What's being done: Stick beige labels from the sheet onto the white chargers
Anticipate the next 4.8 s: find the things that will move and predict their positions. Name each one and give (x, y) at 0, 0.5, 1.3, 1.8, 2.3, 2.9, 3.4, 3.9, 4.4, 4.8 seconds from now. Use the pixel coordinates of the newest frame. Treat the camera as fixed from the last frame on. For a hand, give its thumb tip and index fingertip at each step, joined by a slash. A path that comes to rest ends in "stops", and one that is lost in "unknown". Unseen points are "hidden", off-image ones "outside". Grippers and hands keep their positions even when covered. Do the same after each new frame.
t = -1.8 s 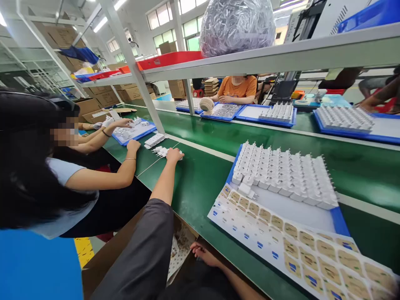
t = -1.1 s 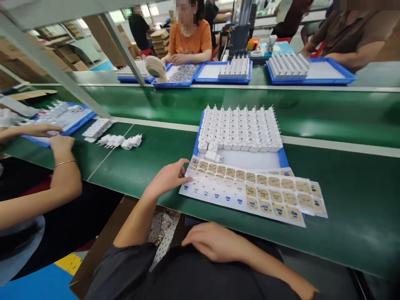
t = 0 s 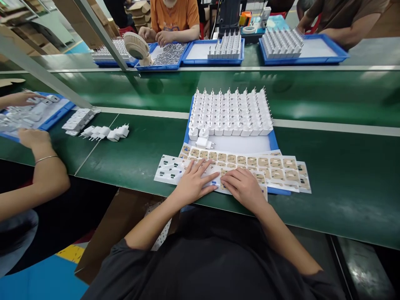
sheet of beige labels: (211, 178) (209, 167) stops
white charger: (202, 142) (203, 142) (209, 142) (219, 162) (223, 172) (220, 177) (225, 176) stops
beige label: (225, 178) (235, 173) (238, 170) (228, 187) (230, 179) (234, 179) (230, 179) stops
left hand: (216, 186)/(219, 173) (205, 154)/(211, 145) (197, 146)/(208, 142) (215, 159)/(212, 154) (225, 183)/(223, 159) (224, 187)/(222, 166) (223, 187)/(228, 161) (226, 188)/(227, 169) stops
right hand: (223, 180)/(221, 181) (244, 171)/(241, 172) (246, 171)/(242, 172) (237, 180)/(234, 182) (237, 172)/(235, 173) (241, 172)/(239, 171) (236, 174)/(235, 172) stops

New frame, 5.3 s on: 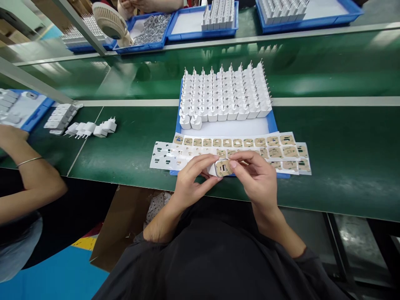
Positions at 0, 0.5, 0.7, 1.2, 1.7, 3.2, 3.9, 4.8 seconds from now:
white charger: (218, 168) (218, 168) (219, 168) (216, 167) (219, 164) (212, 168) (117, 164) (103, 142)
beige label: (223, 168) (221, 168) (221, 169) (218, 167) (219, 165) (217, 169) (171, 215) hidden
left hand: (220, 177)/(220, 158) (219, 177)/(219, 159) (218, 177)/(218, 159) (216, 176)/(212, 158) (216, 172)/(212, 162) (216, 175)/(209, 171) (139, 163)/(125, 157) (122, 134)/(111, 136)
right hand: (230, 161)/(229, 158) (228, 161)/(229, 159) (227, 162)/(227, 160) (227, 160)/(227, 156) (211, 171)/(222, 158) (213, 169)/(217, 165) (168, 212)/(170, 215) (156, 203)/(156, 201)

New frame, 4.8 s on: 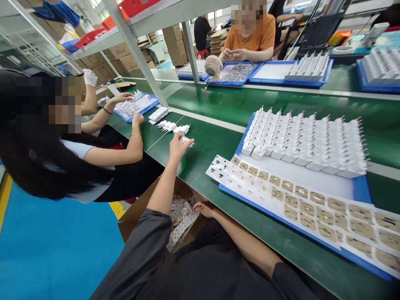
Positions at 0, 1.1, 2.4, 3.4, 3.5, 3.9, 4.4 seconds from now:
sheet of beige labels: (262, 193) (267, 196) (259, 206) (294, 192) stops
white charger: (186, 142) (191, 133) stops
white charger: (258, 153) (258, 153) (258, 153) (261, 150) (260, 150) (259, 156) (263, 193)
beige label: hidden hidden hidden (283, 214) (283, 214) (279, 209) (278, 221)
left hand: (193, 140)/(184, 138) (227, 167)/(227, 156) (254, 212)/(261, 198) (255, 157)/(267, 150) (255, 156)/(263, 154) (257, 159)/(260, 154) (260, 189)/(260, 184)
right hand: (188, 207)/(187, 206) (205, 224)/(198, 223) (266, 204)/(262, 200) (294, 209)/(291, 212) (293, 210)/(290, 212) (290, 209)/(288, 211) (287, 216)/(289, 217)

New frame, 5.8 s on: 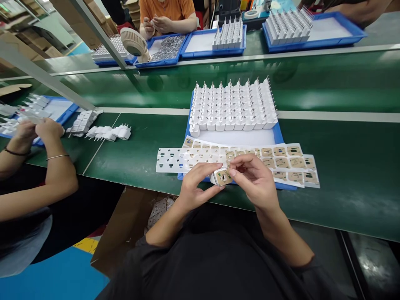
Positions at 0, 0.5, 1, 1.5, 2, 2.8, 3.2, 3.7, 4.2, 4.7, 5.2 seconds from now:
white charger: (218, 177) (217, 177) (217, 175) (217, 175) (214, 170) (220, 168) (217, 171) (216, 171) (217, 171) (216, 172) (194, 163)
beige label: (223, 177) (222, 177) (221, 175) (221, 175) (215, 171) (222, 172) (219, 176) (216, 174) (218, 176) (217, 175) (195, 178)
left hand: (224, 186)/(224, 166) (223, 186)/(225, 166) (223, 184)/(225, 165) (223, 184)/(225, 164) (218, 179)/(215, 161) (220, 177)/(218, 168) (221, 177)/(218, 171) (222, 179)/(214, 168) (221, 177)/(217, 171) (221, 178)/(215, 169) (202, 170)/(192, 156)
right hand: (229, 168)/(231, 165) (228, 168)/(230, 164) (227, 168)/(229, 162) (227, 168)/(227, 162) (218, 177)/(217, 163) (213, 174)/(218, 164) (220, 170)/(219, 168) (222, 170)/(218, 164) (218, 171)/(219, 168) (222, 171)/(218, 168) (200, 190)/(194, 191)

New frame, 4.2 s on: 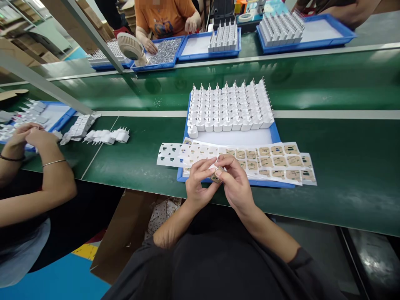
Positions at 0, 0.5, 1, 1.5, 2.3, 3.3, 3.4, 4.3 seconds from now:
sheet of beige labels: (211, 155) (211, 155) (211, 155) (211, 155) (211, 155) (212, 162) (213, 165) (210, 162)
white charger: (215, 171) (214, 172) (196, 163) (151, 179) (132, 134) (129, 138) stops
beige label: (217, 176) (216, 175) (194, 178) hidden hidden hidden hidden hidden
left hand: (220, 177)/(216, 171) (219, 178)/(213, 170) (201, 170)/(191, 157) (157, 182)/(145, 174) (135, 138)/(130, 129) (218, 152)/(220, 152) (220, 153)/(221, 153) (218, 150)/(221, 148)
right hand: (216, 171)/(217, 168) (220, 172)/(216, 168) (199, 191)/(193, 192) (154, 209)/(154, 205) (168, 214)/(168, 211) (216, 190)/(206, 190) (232, 167)/(225, 165) (246, 159)/(245, 160)

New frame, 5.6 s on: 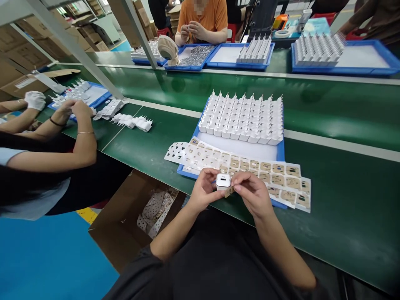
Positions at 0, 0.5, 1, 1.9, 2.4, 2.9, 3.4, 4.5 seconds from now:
white charger: (223, 181) (224, 186) (209, 171) (213, 166) (213, 166) (212, 166) (210, 165) (208, 160)
beige label: (228, 192) (224, 200) (212, 171) (215, 165) (215, 166) (214, 166) (212, 165) (208, 166)
left hand: (227, 193)/(217, 174) (220, 195)/(223, 177) (212, 178)/(209, 164) (215, 173)/(214, 159) (214, 172)/(213, 160) (213, 171)/(213, 160) (212, 170)/(213, 160) (211, 168)/(206, 164)
right hand: (235, 185)/(234, 185) (230, 195)/(231, 194) (219, 166)/(222, 161) (222, 162)/(224, 158) (220, 163)/(224, 158) (219, 162)/(222, 157) (217, 161)/(220, 154) (211, 162)/(211, 159)

